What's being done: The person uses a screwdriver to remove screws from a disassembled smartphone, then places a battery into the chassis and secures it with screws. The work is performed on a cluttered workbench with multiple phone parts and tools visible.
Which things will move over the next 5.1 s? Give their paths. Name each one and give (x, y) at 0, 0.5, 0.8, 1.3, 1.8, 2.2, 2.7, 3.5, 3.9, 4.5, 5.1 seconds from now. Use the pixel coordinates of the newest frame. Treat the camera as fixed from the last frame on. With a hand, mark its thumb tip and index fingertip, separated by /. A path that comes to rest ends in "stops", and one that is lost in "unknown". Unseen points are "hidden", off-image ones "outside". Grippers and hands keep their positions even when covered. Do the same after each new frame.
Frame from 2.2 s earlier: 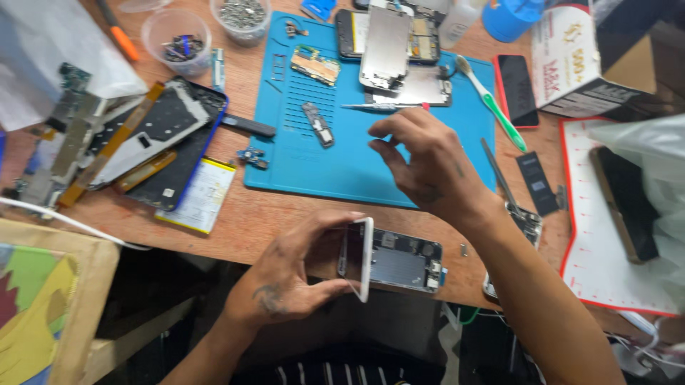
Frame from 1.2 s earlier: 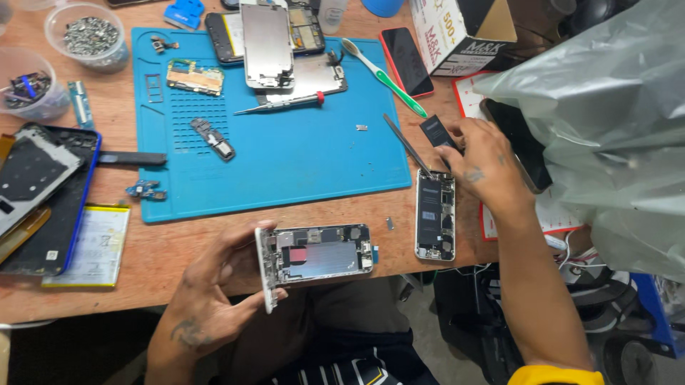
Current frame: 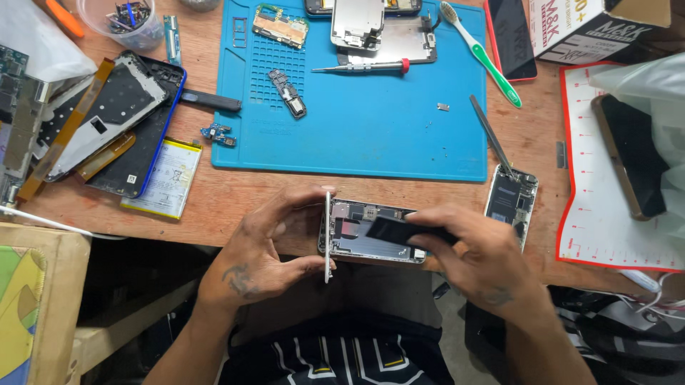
black phone battery: (407, 232) (370, 240) stops
small metal connector bracket: (443, 107) (443, 107) (443, 107) (443, 107) (443, 107) (443, 107) (443, 107) (443, 107) (439, 106) (422, 160) (402, 221)
right hand: (414, 242)/(411, 215) (374, 251)/(371, 225) (378, 261)/(371, 217) (390, 273)/(410, 217) (383, 278)/(402, 219) (386, 276)/(402, 226) (386, 273)/(402, 227) (423, 229)/(424, 198) (443, 112)/(442, 97) (426, 219)/(415, 208) (405, 224)/(406, 220)

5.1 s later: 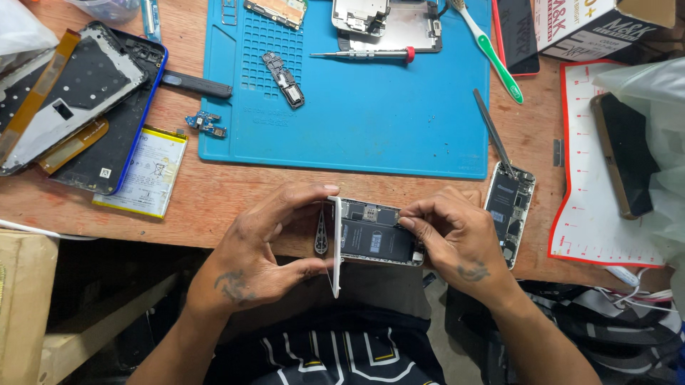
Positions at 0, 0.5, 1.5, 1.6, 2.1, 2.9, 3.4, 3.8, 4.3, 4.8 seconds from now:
silver screwdriver with red cap: (365, 55) (365, 55) (365, 55) (365, 55) (369, 57) (505, 101) (501, 104) (510, 149) (475, 202) (469, 211)
right hand: (403, 221)/(404, 217) (398, 221)/(401, 213) (493, 140)/(501, 125) (464, 131)/(469, 113) (392, 65)/(396, 55) (491, 96)/(530, 75) (490, 99)/(525, 83) (511, 147)/(549, 131) (475, 201)/(505, 183) (477, 208)/(509, 190)

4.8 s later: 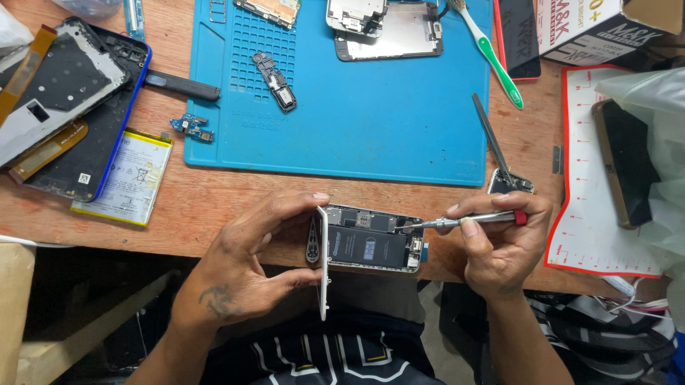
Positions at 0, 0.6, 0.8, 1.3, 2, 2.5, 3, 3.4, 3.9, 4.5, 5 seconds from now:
silver screwdriver with red cap: (461, 221) (458, 221) (458, 221) (458, 223) (427, 234) (428, 247) (429, 250) (467, 242) (482, 144) (491, 181) (457, 231)
right hand: (470, 216)/(502, 198) (467, 216)/(495, 199) (466, 215)/(493, 198) (463, 219)/(495, 201) (421, 247)/(446, 202) (409, 260)/(446, 236) (413, 251)/(446, 237) (448, 243)/(493, 226) (474, 140)/(508, 140) (483, 180)/(526, 176) (456, 230)/(491, 224)

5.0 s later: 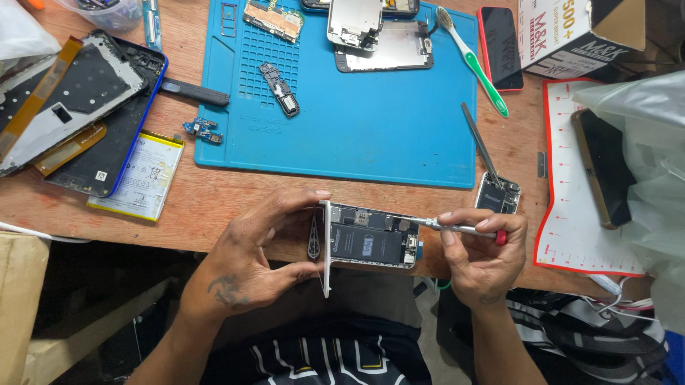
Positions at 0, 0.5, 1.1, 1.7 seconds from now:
silver screwdriver with red cap: (449, 227) (450, 228) (451, 229) (425, 225)
right hand: (449, 230)/(481, 223) (449, 229)/(481, 223) (446, 231)/(480, 224) (407, 227)/(431, 205)

